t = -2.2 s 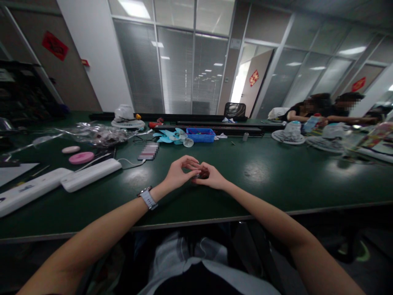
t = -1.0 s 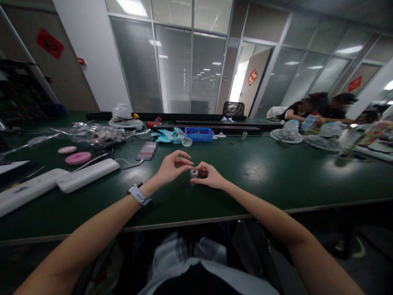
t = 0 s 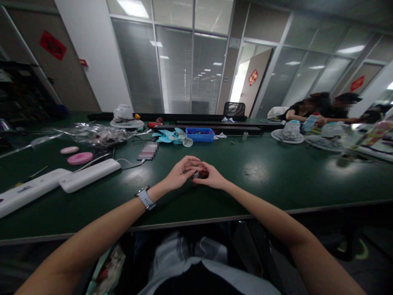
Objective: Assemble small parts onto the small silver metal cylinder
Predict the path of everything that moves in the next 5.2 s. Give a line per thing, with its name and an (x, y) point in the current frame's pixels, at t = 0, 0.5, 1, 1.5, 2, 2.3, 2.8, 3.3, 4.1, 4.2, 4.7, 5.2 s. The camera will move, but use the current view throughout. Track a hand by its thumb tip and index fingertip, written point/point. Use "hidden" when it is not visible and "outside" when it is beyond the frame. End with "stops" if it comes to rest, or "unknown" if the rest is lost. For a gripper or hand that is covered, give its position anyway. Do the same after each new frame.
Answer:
left hand: (197, 171)/(199, 162) (195, 168)/(193, 159) (198, 173)/(197, 161) (182, 174)/(183, 162) (177, 179)/(181, 169) (188, 167)/(184, 160) (198, 170)/(196, 165) (196, 171)/(196, 163) (195, 178)/(194, 158) (196, 182)/(193, 158) (197, 184)/(198, 169) (197, 183)/(197, 174)
right hand: (194, 182)/(194, 169) (193, 183)/(197, 173) (193, 183)/(198, 174) (193, 183)/(195, 173) (193, 183)/(195, 173) (194, 183)/(196, 173) (194, 183)/(198, 174) (194, 182)/(196, 173) (197, 177)/(194, 159) (198, 177)/(194, 157) (196, 173)/(195, 163) (199, 166)/(202, 160)

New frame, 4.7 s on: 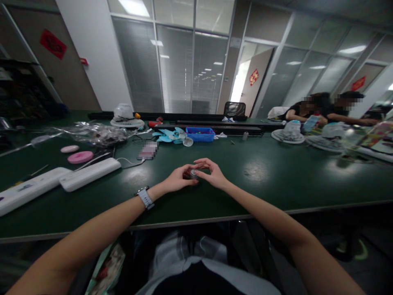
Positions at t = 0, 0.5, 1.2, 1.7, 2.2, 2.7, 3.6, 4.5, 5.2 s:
right hand: (196, 173)/(195, 163) (199, 166)/(202, 160) (203, 180)/(207, 175) (196, 171)/(205, 171) (197, 165)/(202, 159) (198, 167)/(203, 160) (202, 168)/(203, 162) (195, 172)/(197, 171) (194, 173)/(196, 165)

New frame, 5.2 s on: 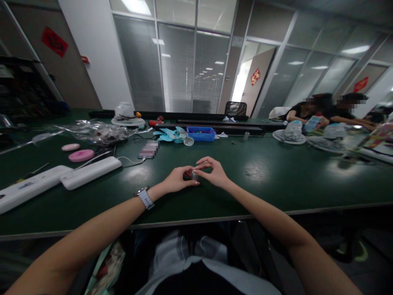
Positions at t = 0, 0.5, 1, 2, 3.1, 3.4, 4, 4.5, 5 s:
left hand: (199, 184)/(199, 175) (194, 177)/(193, 166) (195, 178)/(194, 168) (198, 183)/(198, 171) (194, 179)/(195, 169) (194, 179)/(195, 168) (197, 180)/(196, 169) stops
right hand: (195, 173)/(197, 164) (202, 174)/(205, 171) (202, 169)/(206, 166) (198, 163)/(203, 157) (208, 182)/(204, 173) (206, 179)/(204, 172) (194, 169)/(195, 162) (197, 165)/(200, 157) (202, 168)/(204, 160)

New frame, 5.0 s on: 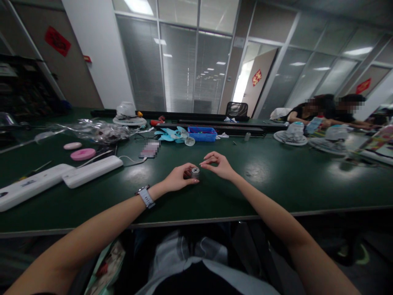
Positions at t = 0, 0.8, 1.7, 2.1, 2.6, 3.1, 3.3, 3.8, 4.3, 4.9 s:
right hand: (203, 168)/(205, 160) (206, 175)/(207, 168) (197, 170)/(196, 164) (204, 160)/(203, 156) (199, 166)/(201, 159) (210, 177)/(206, 170) (209, 180)/(205, 171) (198, 171)/(200, 165) (196, 170)/(199, 167) (197, 165)/(199, 162)

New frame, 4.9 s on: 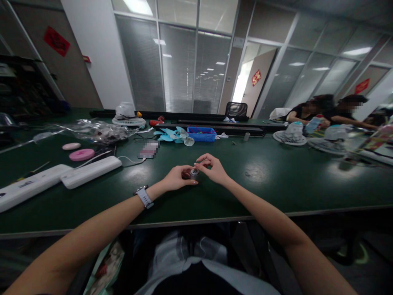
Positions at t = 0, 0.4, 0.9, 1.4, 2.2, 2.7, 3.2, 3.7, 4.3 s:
right hand: (196, 165)/(198, 162) (197, 169)/(199, 158) (205, 168)/(209, 163) (213, 181)/(208, 175) (196, 170)/(192, 170) (197, 169)/(194, 167) (207, 171)/(204, 170) (211, 183)/(205, 177) (195, 170)/(191, 169)

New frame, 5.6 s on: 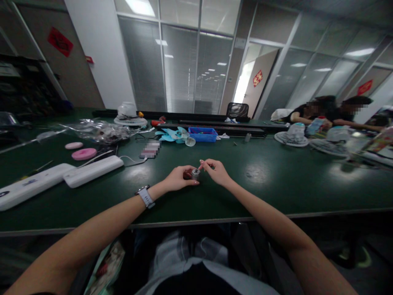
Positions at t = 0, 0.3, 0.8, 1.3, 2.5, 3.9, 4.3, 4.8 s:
right hand: (201, 162)/(199, 170) (197, 170)/(194, 170) (197, 166)/(196, 167) (211, 178)/(208, 177) (197, 170)/(195, 170) (199, 167)/(202, 173) (198, 169)/(196, 171) (199, 167)/(197, 170)

